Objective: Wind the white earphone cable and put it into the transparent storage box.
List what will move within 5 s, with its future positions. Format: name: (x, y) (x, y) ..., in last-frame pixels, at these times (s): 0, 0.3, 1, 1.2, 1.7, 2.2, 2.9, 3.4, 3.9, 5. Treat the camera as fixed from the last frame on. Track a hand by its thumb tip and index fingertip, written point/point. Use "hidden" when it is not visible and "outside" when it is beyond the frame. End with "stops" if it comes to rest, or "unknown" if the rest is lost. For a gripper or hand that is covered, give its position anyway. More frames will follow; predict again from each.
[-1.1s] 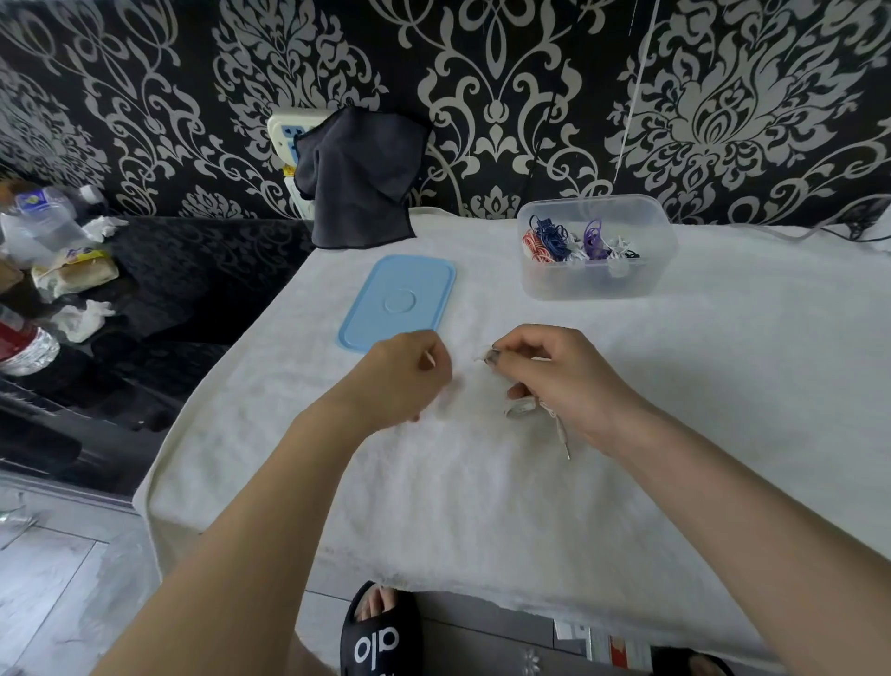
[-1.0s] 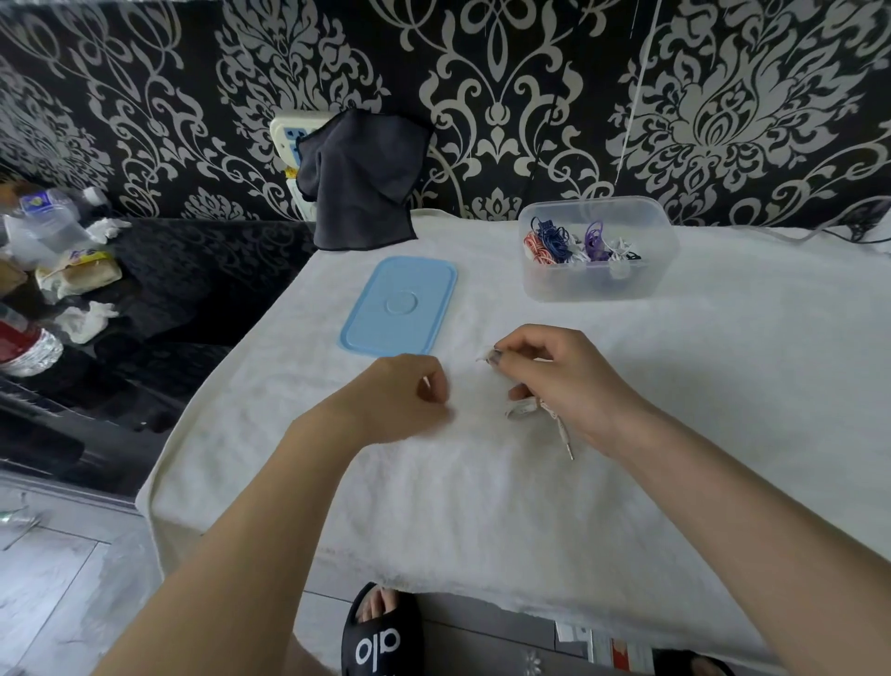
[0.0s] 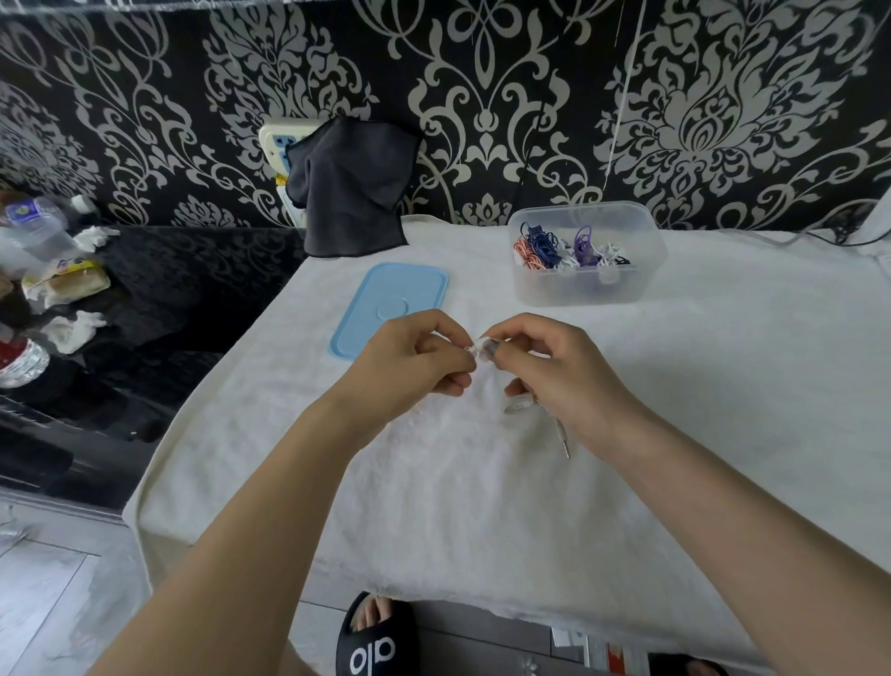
left hand: (463, 362)/(466, 357) (457, 359)/(470, 351) (473, 351)/(481, 338) (468, 356)/(482, 342) (474, 350)/(484, 335) (482, 342)/(485, 339) (480, 336)/(482, 338) (474, 329)/(484, 332) (474, 331)/(477, 334) (489, 328)/(492, 332)
right hand: (487, 340)/(481, 343) (490, 338)/(483, 345) (494, 345)/(485, 349) (491, 349)/(481, 355) (489, 346)/(482, 355) (494, 340)/(486, 351) (499, 339)/(482, 353) (497, 334)/(484, 348) (492, 337)/(501, 353) (507, 328)/(494, 344)

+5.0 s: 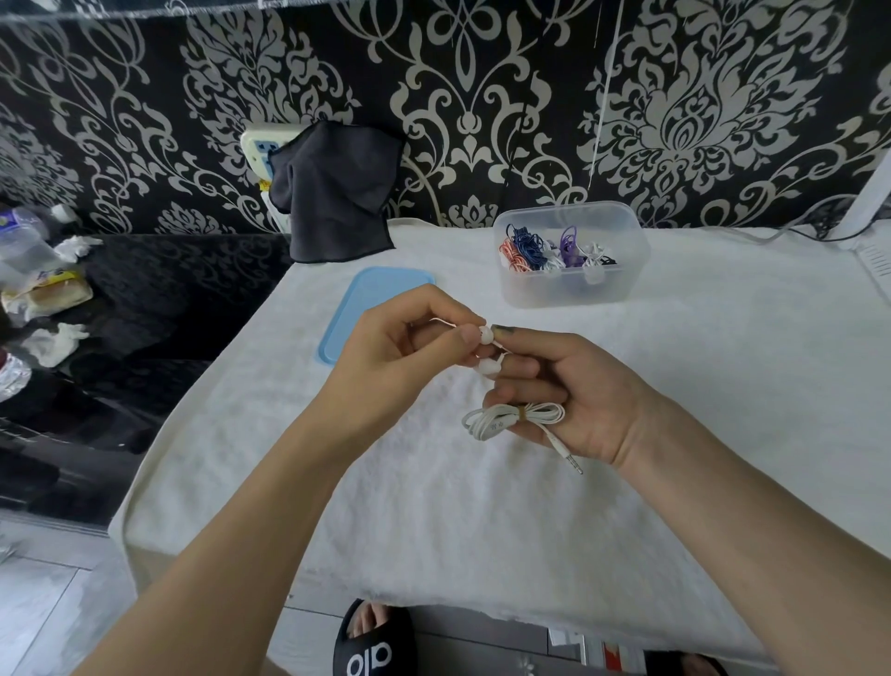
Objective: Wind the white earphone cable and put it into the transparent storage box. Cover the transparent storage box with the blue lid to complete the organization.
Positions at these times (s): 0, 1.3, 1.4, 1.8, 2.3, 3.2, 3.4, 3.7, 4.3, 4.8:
white wired earphones: (515, 413) (523, 404) (528, 402) (545, 397) (545, 394) (559, 292) (561, 275) (564, 253) stops
blue plastic lid: (372, 302) (372, 302) (372, 302) (372, 302) (372, 302) (372, 302) (372, 302) (378, 318) (412, 201) (593, 173)
left hand: (473, 334)/(475, 338) (490, 324)/(495, 321) (491, 318)/(501, 318) (502, 318)/(515, 316) (511, 306)/(518, 315) (503, 208)/(519, 202) (461, 212)/(466, 200) (393, 315)/(332, 289) (391, 205)/(390, 197) (547, 210)/(570, 184)
right hand: (490, 333)/(478, 349) (499, 323)/(496, 336) (506, 320)/(502, 336) (531, 316)/(516, 328) (529, 310)/(524, 323) (569, 211)/(545, 207) (543, 180)/(529, 190) (426, 274)/(416, 265) (491, 168)/(483, 175) (625, 173)/(615, 175)

